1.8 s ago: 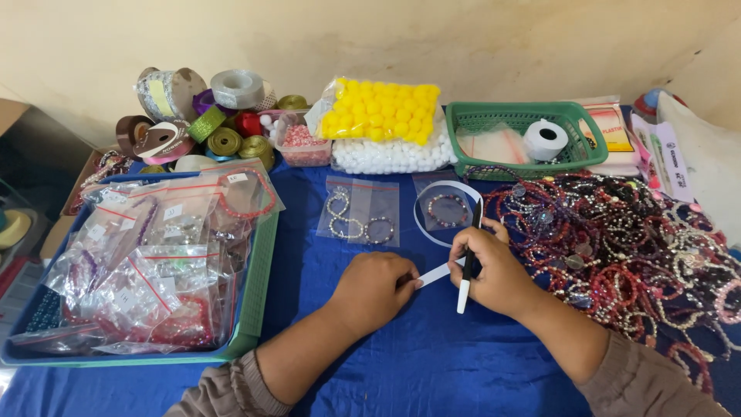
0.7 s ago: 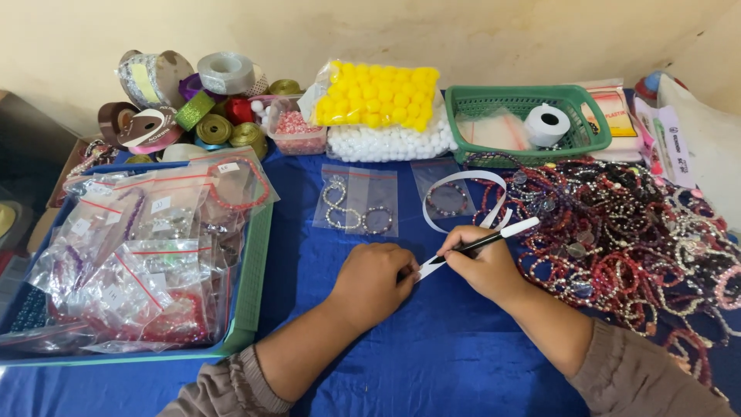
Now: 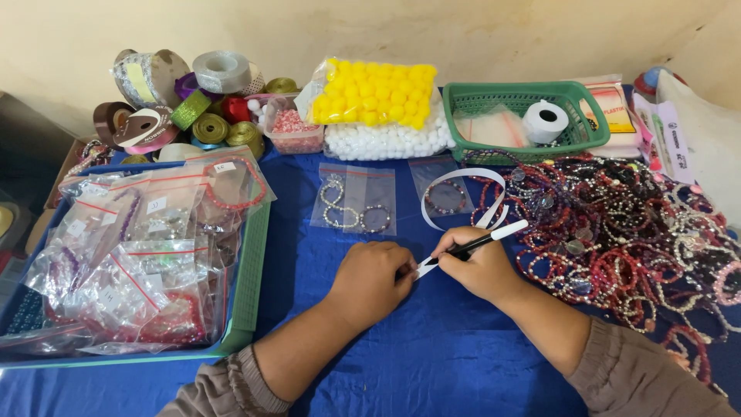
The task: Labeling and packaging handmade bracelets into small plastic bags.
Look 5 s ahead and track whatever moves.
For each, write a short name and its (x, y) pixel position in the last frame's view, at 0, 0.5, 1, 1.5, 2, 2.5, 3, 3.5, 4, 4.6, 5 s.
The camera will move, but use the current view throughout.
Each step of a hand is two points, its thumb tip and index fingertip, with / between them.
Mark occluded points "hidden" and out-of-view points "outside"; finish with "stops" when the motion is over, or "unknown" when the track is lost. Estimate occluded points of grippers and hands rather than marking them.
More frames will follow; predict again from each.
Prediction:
black marker with white cap: (476, 244) (477, 243) (481, 240) (481, 240) (483, 238) (459, 225) (438, 212) (438, 236) stops
white label roll with trailing strip: (424, 269) (423, 268) (424, 268) (424, 267) (424, 267) (434, 258) (437, 258) (417, 234) stops
left hand: (413, 276)/(408, 272) (413, 277)/(407, 274) (413, 277)/(408, 273) (413, 277)/(408, 272) (413, 276)/(407, 273) (418, 280)/(409, 276) (415, 279)/(408, 278) (413, 270)/(413, 265) (417, 271)/(418, 264) stops
right hand: (441, 256)/(439, 257) (442, 256)/(440, 258) (445, 253)/(443, 256) (444, 255)/(443, 256) (444, 253)/(444, 255) (466, 220)/(459, 201) (455, 224)/(452, 205) (423, 276)/(426, 250) (420, 274)/(423, 249) (428, 268)/(427, 242) (432, 263)/(433, 239)

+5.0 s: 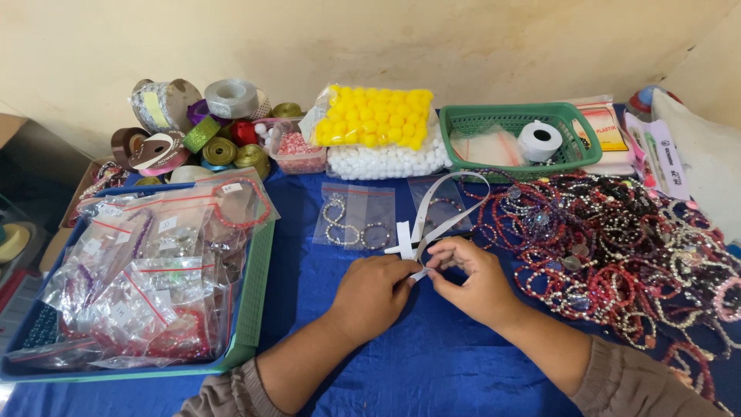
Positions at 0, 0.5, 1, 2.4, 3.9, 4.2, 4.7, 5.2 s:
white label roll with trailing strip: (416, 249) (421, 248) (414, 246) (361, 299) stops
small zip bag with dark beaded bracelet: (374, 221) (374, 221) (374, 221) (372, 222) (397, 211) (396, 213) (401, 212) (400, 221)
small white handwritten label: (420, 273) (427, 263) (424, 264) (394, 198) (399, 210) stops
left hand: (412, 282)/(418, 272) (425, 283)/(422, 272) (421, 274)/(419, 269) (379, 225)/(348, 191) (386, 200)/(402, 196) stops
right hand: (430, 274)/(431, 251) (435, 270)/(440, 249) (434, 277)/(439, 252) (402, 203)/(407, 184) (403, 212)/(411, 186) (400, 215)/(410, 186) (403, 213)/(413, 179) (410, 206)/(426, 171)

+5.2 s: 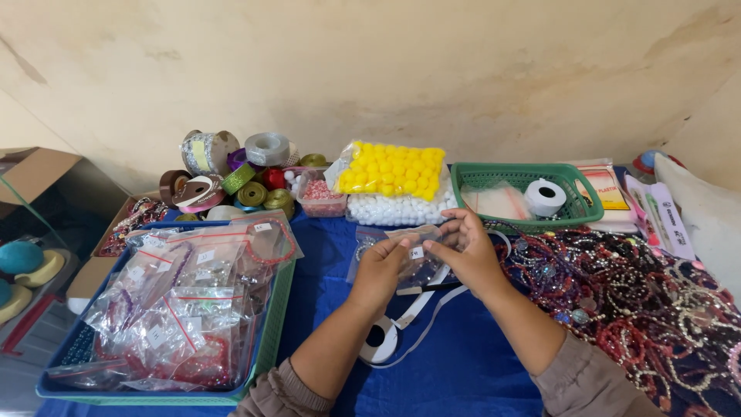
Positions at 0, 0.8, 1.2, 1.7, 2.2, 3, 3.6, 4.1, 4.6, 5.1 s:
black marker with white cap: (426, 288) (426, 288) (426, 288) (426, 288) (426, 288) (426, 288) (426, 288) (435, 283) (478, 250) (473, 291)
white label roll with trailing strip: (381, 338) (381, 338) (381, 338) (381, 338) (381, 338) (381, 338) (412, 309) (433, 319) stops
small zip bag with dark beaded bracelet: (417, 258) (416, 258) (402, 247) (300, 242) (186, 249) (191, 276) stops
small white handwritten label: (417, 253) (409, 245) (399, 236) (299, 235) (191, 231) (191, 247) (191, 258) stops
left hand: (407, 242)/(420, 240) (399, 243)/(405, 235) (387, 251)/(375, 215) (254, 247)/(249, 200) (138, 246)/(135, 197) (226, 241)/(215, 205) (412, 324)/(409, 295) (424, 337)/(416, 327) (422, 322)/(417, 323) (424, 324)/(426, 315)
right hand: (427, 245)/(442, 214) (427, 245)/(436, 217) (419, 245)/(414, 235) (322, 250)/(312, 224) (212, 252)/(195, 222) (299, 253)/(297, 230) (435, 278)/(435, 266) (448, 291)/(443, 279) (468, 260)/(471, 250) (453, 294)/(447, 280)

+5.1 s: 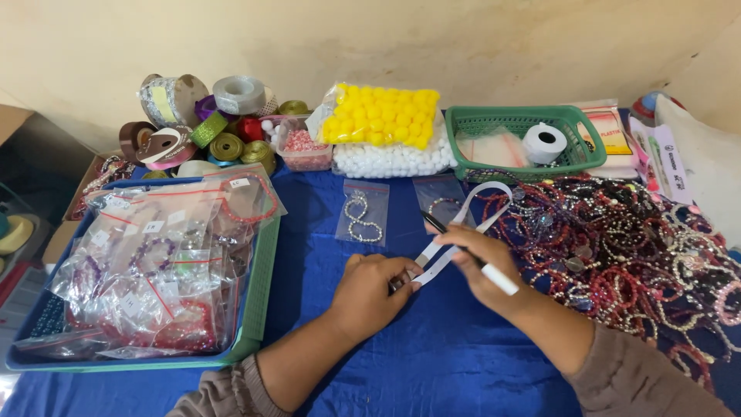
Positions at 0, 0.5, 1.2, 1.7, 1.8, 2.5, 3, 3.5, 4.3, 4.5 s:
black marker with white cap: (468, 251) (457, 252) (462, 240) (459, 243) (463, 244) (478, 235) (467, 247) stops
left hand: (416, 287)/(418, 278) (417, 286)/(413, 277) (408, 277)/(410, 252) (404, 286)/(424, 271) (403, 286)/(423, 274) (412, 283)/(416, 282) stops
right hand: (446, 256)/(440, 241) (431, 276)/(439, 244) (441, 264)/(446, 229) (433, 259)/(439, 234) (441, 247)/(439, 232) (444, 239)/(437, 240) (437, 268)/(438, 265) stops

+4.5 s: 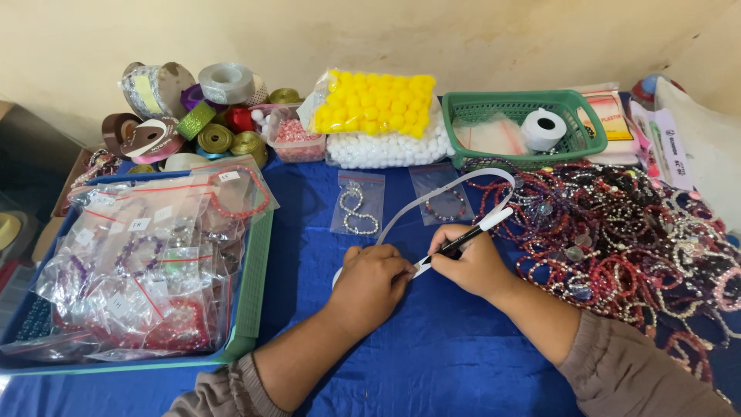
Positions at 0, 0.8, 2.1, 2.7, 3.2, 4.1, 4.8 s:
black marker with white cap: (467, 236) (467, 238) (468, 237) (432, 221) (429, 241) hidden hidden
left hand: (406, 279)/(409, 277) (407, 280)/(411, 278) (407, 278)/(410, 277) (412, 280)/(407, 273) (413, 270)/(411, 268) (415, 269)/(420, 263) (414, 266)/(422, 255)
right hand: (435, 258)/(436, 256) (435, 259)/(437, 257) (435, 257)/(439, 257) (462, 217)/(452, 202) (443, 242)/(432, 227) (419, 268)/(422, 242) (424, 260)/(427, 226)

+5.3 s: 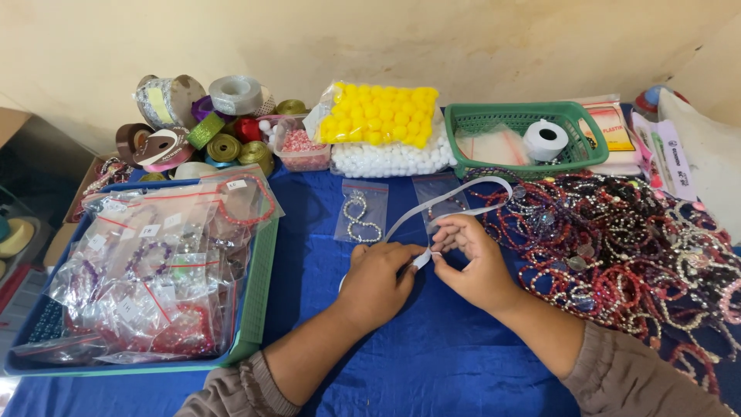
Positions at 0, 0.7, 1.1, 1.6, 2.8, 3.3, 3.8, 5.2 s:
white label roll with trailing strip: (421, 259) (418, 253) (407, 293) (349, 331) stops
small zip bag with white beaded bracelet: (361, 212) (361, 212) (361, 212) (364, 215) (388, 211) (401, 258) (403, 266) (408, 275)
small white handwritten label: (423, 258) (423, 260) (420, 255) (393, 206) (394, 204) (419, 268) (413, 269) (411, 271)
left hand: (415, 271)/(424, 252) (421, 270)/(420, 257) (414, 262)/(411, 258) (359, 216)/(341, 189) (378, 195)/(382, 189) (390, 251)/(399, 236) (400, 267)/(405, 239) (410, 282)/(396, 230)
right hand: (433, 258)/(439, 225) (428, 269)/(432, 231) (428, 261)/(433, 223) (402, 209)/(411, 182) (407, 205)/(416, 179) (427, 267)/(430, 233) (425, 266)/(428, 236) (421, 271)/(452, 214)

